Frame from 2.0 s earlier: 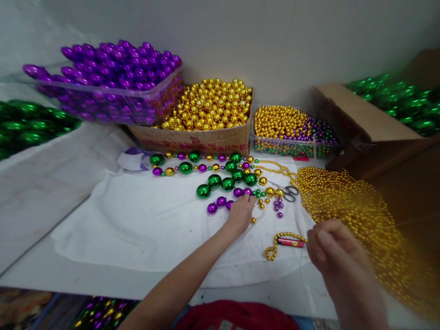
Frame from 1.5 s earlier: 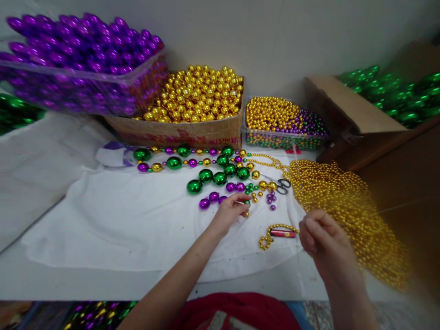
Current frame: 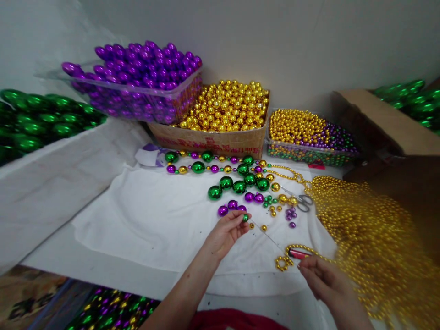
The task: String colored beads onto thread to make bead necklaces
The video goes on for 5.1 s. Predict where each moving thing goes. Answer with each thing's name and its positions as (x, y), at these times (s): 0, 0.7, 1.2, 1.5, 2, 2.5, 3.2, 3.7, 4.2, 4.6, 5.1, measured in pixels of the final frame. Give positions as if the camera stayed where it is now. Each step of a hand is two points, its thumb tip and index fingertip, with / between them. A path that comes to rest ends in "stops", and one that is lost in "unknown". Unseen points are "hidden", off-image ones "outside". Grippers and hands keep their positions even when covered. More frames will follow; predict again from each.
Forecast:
long beading needle: (274, 243) (273, 245) (272, 244) (288, 230) (308, 229) (273, 241) (278, 240) (280, 243) (279, 240) (272, 244) (269, 244)
small green bead: (245, 218) (245, 220) (276, 247) (299, 249) (315, 252) (294, 262) (293, 262) (294, 263) (289, 259) (283, 260) (279, 260)
medium gold bead: (283, 199) (283, 199) (283, 199) (283, 199) (277, 203) (251, 207) (256, 212) (266, 220) (263, 220) (253, 217) (254, 215)
left hand: (245, 219)/(244, 214) (244, 219)/(244, 215) (268, 239)/(268, 233) (268, 220)/(272, 221) (282, 206)/(282, 197) (247, 207)/(251, 204) (255, 213)/(255, 206) (265, 224)/(265, 210) (264, 223)/(264, 211) (251, 215)/(254, 209) (251, 215)/(256, 208)
right hand: (300, 266)/(299, 275) (300, 270)/(300, 277) (288, 256)/(285, 264) (305, 257)/(302, 261) (321, 259)/(313, 260) (298, 269)/(296, 275) (297, 270)/(293, 276) (299, 271)/(295, 274) (297, 270)/(291, 265) (290, 268)/(285, 268) (287, 272)/(280, 271)

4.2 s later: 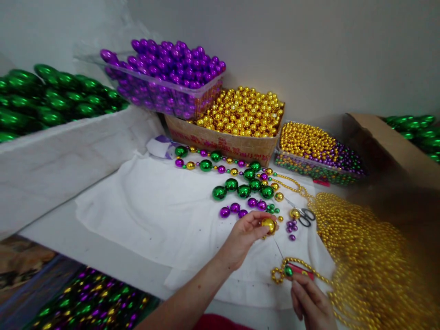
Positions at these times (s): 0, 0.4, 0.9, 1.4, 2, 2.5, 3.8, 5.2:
long beading needle: (279, 249) (273, 252) (270, 252) (271, 250) (264, 253) (276, 255) (275, 257) (263, 261)
small green bead: (288, 270) (282, 270) (278, 269) (279, 268) (275, 278) (291, 285) (286, 274) (267, 269)
medium gold bead: (268, 226) (259, 222) (260, 221) (259, 222) (253, 215) (252, 215) (245, 224) (249, 241)
left hand: (271, 229)/(271, 218) (257, 220)/(260, 214) (258, 219)/(262, 213) (256, 220)/(260, 214) (251, 209)/(254, 213) (247, 208)/(253, 213) (239, 216)/(245, 220) (243, 238)/(252, 237)
right hand: (296, 283)/(289, 278) (289, 280)/(283, 279) (286, 283)/(278, 281) (286, 281)/(279, 277) (278, 286)/(268, 269) (297, 293)/(277, 275) (297, 289)/(280, 284) (273, 278)/(262, 271)

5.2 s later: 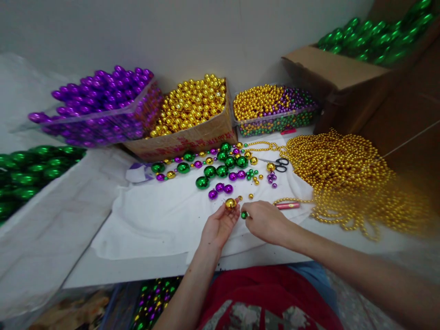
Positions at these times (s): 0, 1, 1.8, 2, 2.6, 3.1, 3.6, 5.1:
long beading needle: (239, 211) (251, 193) (268, 188) (251, 207) (250, 206) (249, 206) (240, 199) (260, 164)
gold bead strand: (280, 201) (260, 204) (258, 214) (252, 219) (252, 219) (252, 220) (251, 220) (245, 217)
small green bead: (244, 214) (255, 231) (272, 223) hidden hidden hidden hidden (257, 218)
medium gold bead: (230, 204) (261, 221) (274, 213) hidden hidden hidden hidden (257, 208)
small purple bead: (274, 185) (274, 185) (247, 186) (237, 189) (234, 190) (232, 190) (256, 211) (264, 203)
left hand: (227, 205)/(232, 201) (236, 190)/(240, 188) (244, 181)/(248, 183) (233, 187)/(234, 186) (229, 190)/(231, 186) (228, 190)/(229, 188) (241, 196)/(245, 198) (230, 186)/(233, 185)
right hand: (248, 218)/(242, 218) (265, 195)/(264, 201) (274, 206)/(271, 200) (264, 218)/(261, 215) (265, 220)/(260, 219) (263, 220)/(260, 220) (253, 212)/(253, 204) (268, 185)/(266, 187)

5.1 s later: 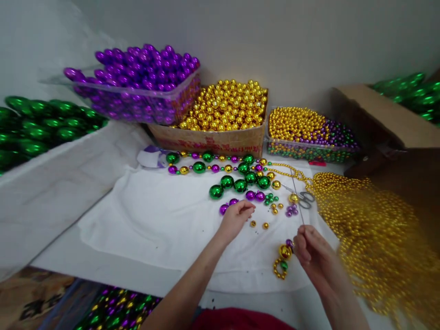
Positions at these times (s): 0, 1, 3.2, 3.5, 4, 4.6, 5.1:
long beading needle: (298, 199) (268, 225) (260, 234) (245, 234) (248, 245) (246, 239) (224, 226)
gold bead strand: (277, 267) (275, 267) (261, 264) (255, 263) (296, 248) (295, 246) (294, 244)
small green bead: (284, 266) (283, 268) (270, 265) hidden hidden hidden hidden
medium gold bead: (285, 252) (289, 262) (266, 284) (256, 253) (260, 259) (251, 254) (251, 254)
small purple bead: (289, 243) hidden (271, 277) (256, 252) hidden hidden hidden
large green bead: (263, 183) (241, 202) (228, 220) (230, 232) (233, 232) (235, 232) (238, 234)
left hand: (251, 207)/(253, 207) (234, 199)/(241, 202) (220, 215)/(230, 214) (220, 224)/(234, 227) (224, 223)/(236, 227) (227, 225)/(239, 228) (229, 227)/(239, 226)
right hand: (304, 229)/(300, 230) (293, 254)/(284, 247) (272, 245)/(276, 244) (266, 241)/(262, 235) (268, 263)/(259, 255) (258, 254)/(248, 244) (256, 245)/(248, 243)

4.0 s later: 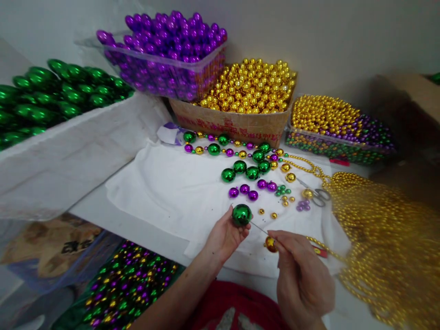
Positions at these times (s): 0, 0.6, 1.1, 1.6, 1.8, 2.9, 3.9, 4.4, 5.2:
long beading needle: (260, 228) (258, 223) (235, 208) (238, 205) (234, 208) (283, 208) (274, 222) (266, 222) (265, 208)
gold bead strand: (313, 241) (309, 239) (307, 238) (310, 236) (307, 238) (273, 246) (271, 247) (268, 249) (271, 264)
small green bead: hidden hidden hidden hidden hidden (272, 266) (270, 267) (270, 266) (273, 279)
medium gold bead: (272, 244) (261, 238) (259, 239) (263, 234) (265, 238) (282, 263) (280, 262) (279, 263) (281, 271)
large green bead: (241, 215) (244, 217) (248, 218) (272, 239) (276, 241) (299, 251) (294, 253) (290, 248) (281, 247)
small gold bead: (286, 203) (286, 203) (286, 203) (286, 203) (286, 203) (264, 194) (254, 199) (274, 215) hidden
left hand: (234, 206)/(245, 212) (236, 208)/(249, 213) (239, 210)/(249, 211) (248, 211)/(256, 211) (236, 200)/(245, 204) (265, 196)/(268, 192) (255, 198)/(252, 190) (272, 227)/(269, 225) (255, 205)/(254, 201)
right hand: (279, 250)/(272, 240) (267, 240)/(259, 228) (265, 231)/(257, 228) (260, 239)/(257, 220) (258, 231)/(253, 240) (307, 241)/(300, 235) (290, 241)/(285, 239) (274, 233)/(266, 234) (290, 231)/(286, 235)

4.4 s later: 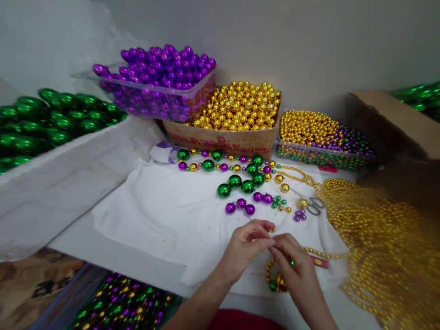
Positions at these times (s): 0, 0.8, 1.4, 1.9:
long beading needle: (265, 238) (263, 223) (266, 225) (264, 237)
gold bead strand: (269, 268) (274, 284) (273, 279) (273, 278)
small green bead: (273, 286) (277, 300) stops
medium gold bead: (282, 281) (285, 290) stops
large green bead: (291, 264) (282, 263) (290, 267) (292, 272)
medium purple bead: (230, 208) (230, 208) (235, 217) (232, 213)
left hand: (271, 243)/(268, 241) (253, 220)/(251, 217) (232, 213)/(237, 208) (230, 213)/(232, 206)
right hand: (274, 249)/(266, 251) (290, 245)/(287, 249) (291, 249)/(290, 250) (291, 261)/(288, 264)

